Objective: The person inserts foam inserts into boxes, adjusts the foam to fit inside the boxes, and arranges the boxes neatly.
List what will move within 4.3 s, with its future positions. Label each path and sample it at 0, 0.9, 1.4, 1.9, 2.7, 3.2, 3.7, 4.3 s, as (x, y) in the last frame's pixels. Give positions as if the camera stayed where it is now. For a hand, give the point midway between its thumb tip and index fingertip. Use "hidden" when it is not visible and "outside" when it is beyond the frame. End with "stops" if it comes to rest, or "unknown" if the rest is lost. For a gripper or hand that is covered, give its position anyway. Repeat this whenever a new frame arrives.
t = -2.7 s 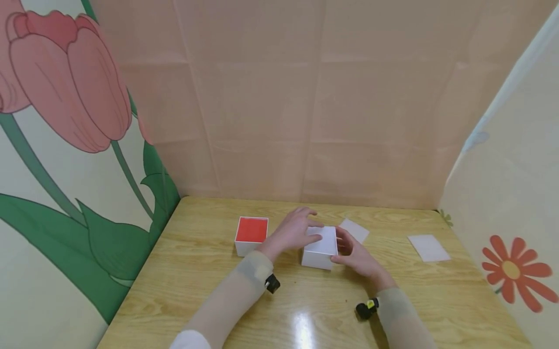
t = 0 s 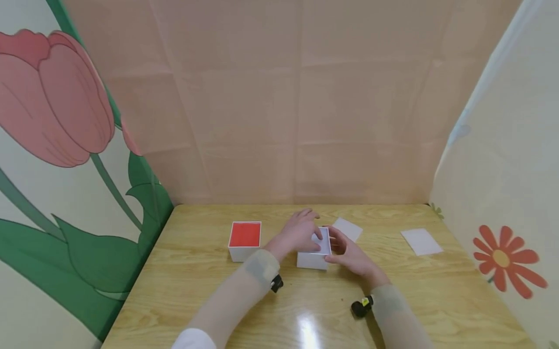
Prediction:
right hand: (336, 241) (335, 241) (335, 241) (335, 241) (335, 241) (334, 241) (357, 228) (432, 239)

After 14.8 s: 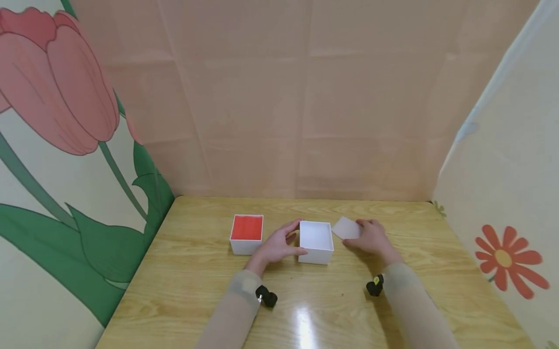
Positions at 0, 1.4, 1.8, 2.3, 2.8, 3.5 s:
white square foam insert: (347, 229) (348, 223) (335, 228) (326, 233) (322, 235) (317, 235)
right hand: (361, 231) (361, 226) (348, 231) (339, 235) (336, 236) (329, 235)

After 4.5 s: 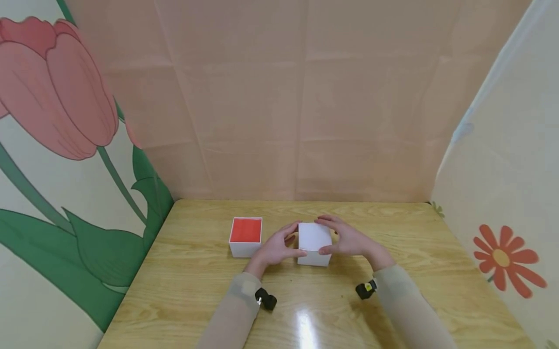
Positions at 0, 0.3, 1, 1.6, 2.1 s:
right hand: (327, 235) (329, 230) (331, 237) (328, 239) (315, 239)

